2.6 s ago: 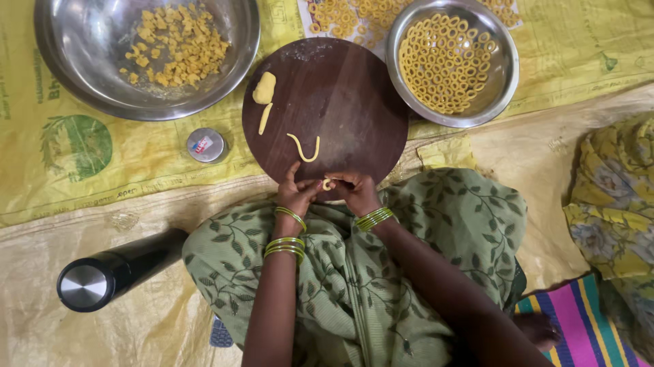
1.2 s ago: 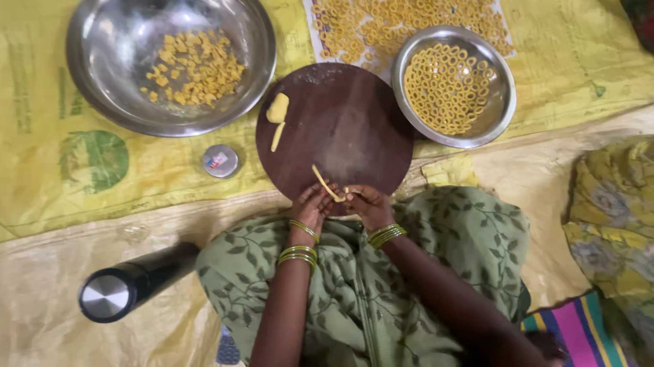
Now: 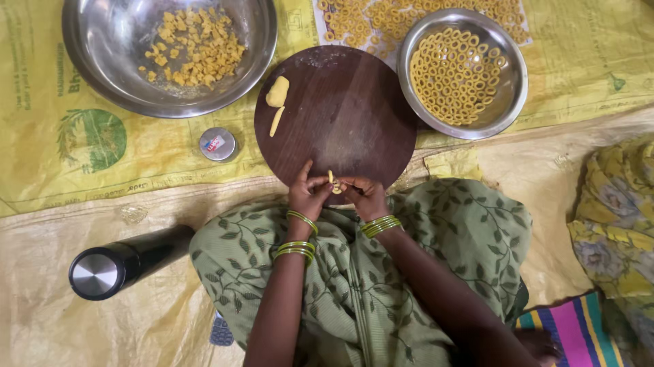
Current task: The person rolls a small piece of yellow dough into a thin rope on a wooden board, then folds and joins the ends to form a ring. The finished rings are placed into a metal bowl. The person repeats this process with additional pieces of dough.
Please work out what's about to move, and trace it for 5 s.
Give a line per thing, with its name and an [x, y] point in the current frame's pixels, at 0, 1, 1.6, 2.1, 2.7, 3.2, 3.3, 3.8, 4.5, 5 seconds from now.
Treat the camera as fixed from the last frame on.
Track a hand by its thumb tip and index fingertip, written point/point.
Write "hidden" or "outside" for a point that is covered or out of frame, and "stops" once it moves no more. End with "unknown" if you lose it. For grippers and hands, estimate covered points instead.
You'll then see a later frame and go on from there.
long yellow dough rope, shaped into a ring: [333, 183] [333, 186] [330, 185] [332, 185] [331, 183] [330, 196] [329, 196] [323, 189] [310, 140] [310, 140]
left hand: [330, 186]/[309, 163] [328, 180]/[306, 163] [322, 178]/[304, 163] [323, 181]/[304, 164] [328, 184]/[304, 162] [326, 197]/[302, 158] [327, 196]/[298, 158] [319, 187]/[293, 165] [318, 190]/[304, 174] [311, 201]/[300, 181]
right hand: [342, 186]/[338, 180] [340, 188]/[341, 180] [336, 190]/[334, 183] [337, 186]/[334, 177] [336, 189]/[332, 177] [333, 199]/[319, 184] [330, 198]/[322, 183] [341, 166]/[331, 147] [333, 193]/[332, 184] [325, 199]/[321, 190]

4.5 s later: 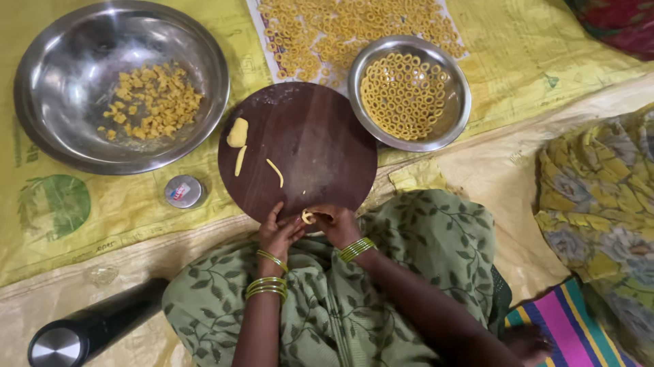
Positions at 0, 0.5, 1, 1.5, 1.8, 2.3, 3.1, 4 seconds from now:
yellow dough ring: [308, 216] [301, 225] [291, 226] [297, 224] [307, 218] [308, 216] [308, 217] [309, 212]
left hand: [297, 217]/[282, 203] [292, 229]/[280, 210] [279, 228]/[269, 211] [288, 223]/[281, 217] [299, 217]/[283, 199] stops
right hand: [312, 218]/[309, 209] [304, 226]/[298, 217] [291, 225]/[290, 217] [299, 223]/[295, 215] [311, 218]/[308, 209] [319, 216]/[313, 202] [315, 217]/[310, 208] [327, 207]/[319, 200]

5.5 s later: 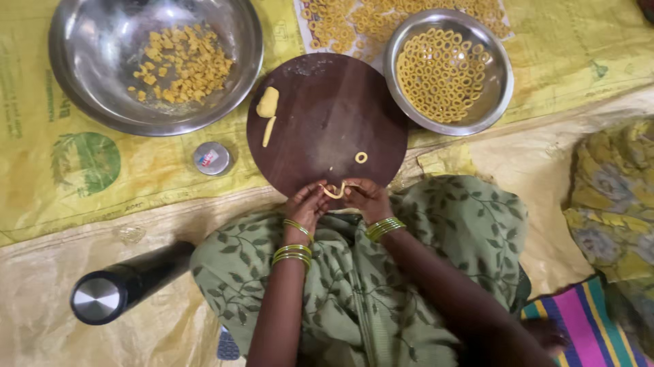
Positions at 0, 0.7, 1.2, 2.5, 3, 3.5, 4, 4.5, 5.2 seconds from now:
long yellow dough rope, shaped into a ring: [334, 194] [327, 193] [332, 192] [315, 191] [325, 188] [330, 191] [328, 192] [321, 192] [327, 191]
left hand: [320, 187]/[323, 183] [319, 187]/[307, 172] [328, 194]/[313, 170] [313, 187]/[294, 173] [319, 187]/[298, 170] [320, 192]/[304, 176] [318, 191]/[303, 174] [316, 191]/[298, 172] [318, 190]/[300, 177]
right hand: [347, 188]/[346, 182] [335, 196]/[331, 188] [338, 194]/[334, 186] [323, 193]/[322, 160] [327, 192]/[326, 182] [336, 190]/[328, 181] [333, 191]/[327, 180] [345, 175]/[342, 169] [331, 191]/[327, 184]

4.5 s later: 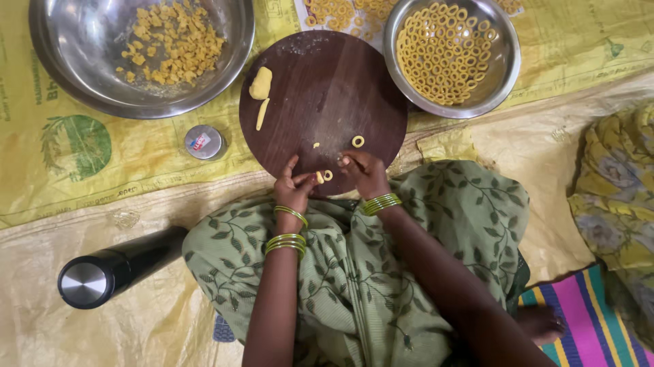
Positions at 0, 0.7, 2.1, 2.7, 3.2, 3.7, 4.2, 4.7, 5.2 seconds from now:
long yellow dough rope, shaped into a ring: [319, 177] [324, 176] [358, 139] [368, 151] stops
left hand: [315, 176]/[297, 157] [317, 175]/[299, 161] [302, 164]/[292, 154] [306, 162]/[298, 154] [311, 165]/[304, 157] [309, 163]/[303, 156] [299, 162]/[291, 155] [290, 160]/[280, 151] [285, 171]/[279, 156]
right hand: [344, 160]/[342, 154] [329, 176]/[326, 169] [365, 151]/[359, 144] [326, 152]/[320, 147] [336, 153]/[335, 143] [306, 96]/[298, 86] [325, 96]/[308, 79] [407, 164]/[391, 140] [381, 159]/[378, 150]

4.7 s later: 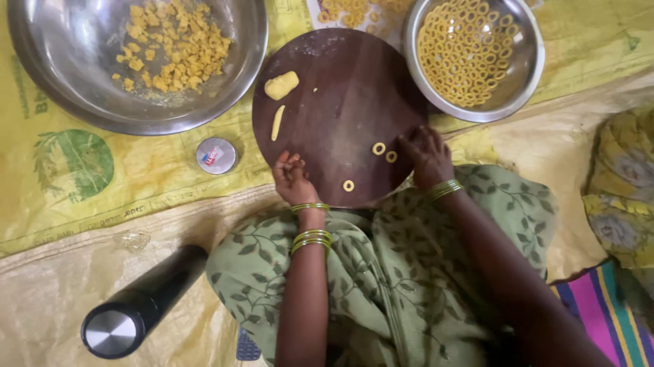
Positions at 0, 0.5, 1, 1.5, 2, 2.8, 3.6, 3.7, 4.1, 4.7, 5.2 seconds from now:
long yellow dough rope, shaped into a ring: [391, 156] [391, 156] [391, 156] [391, 156] [391, 156] [391, 156] [391, 156] [391, 156] [391, 165] [323, 55] [317, 47]
small yellow dough ring: [348, 186] [348, 186] [348, 186] [348, 186] [348, 186] [328, 83] [309, 50] stops
yellow dough ring: [379, 149] [379, 149] [376, 148] [307, 57] [302, 52] stops
left hand: [296, 161]/[285, 151] [291, 172]/[285, 157] [330, 183]/[289, 151] [343, 205]/[298, 169] [342, 201]/[298, 164] [339, 196]/[304, 161] [344, 201]/[308, 165] [342, 194]/[306, 162] [344, 192]/[304, 157] [345, 197]/[308, 162] [349, 199]/[310, 163]
right hand: [415, 161]/[399, 137] [389, 156]/[386, 148] [378, 143]/[374, 142] [309, 66]/[310, 57] [324, 120]/[318, 107] [337, 87]/[334, 83] [328, 66]/[327, 51] [343, 90]/[337, 79] [404, 173]/[396, 170] [330, 59]/[328, 56] [325, 49]/[325, 38]

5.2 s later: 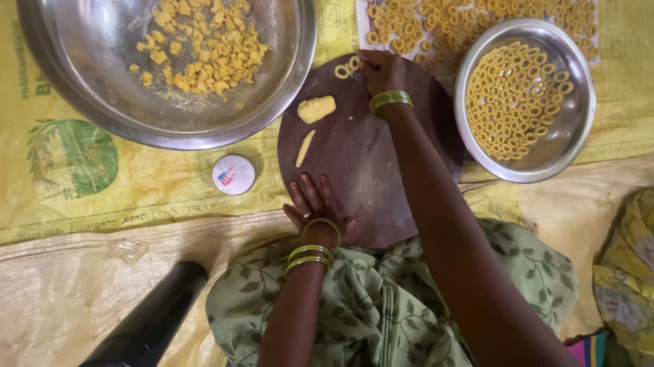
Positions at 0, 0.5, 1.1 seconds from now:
short thick dough strip: [305, 148] [305, 148] [381, 165]
left hand: [355, 220]/[320, 175] [353, 218]/[321, 173] [341, 200]/[316, 158]
right hand: [359, 60]/[361, 48] [350, 102]/[346, 90] [383, 162]/[384, 151]

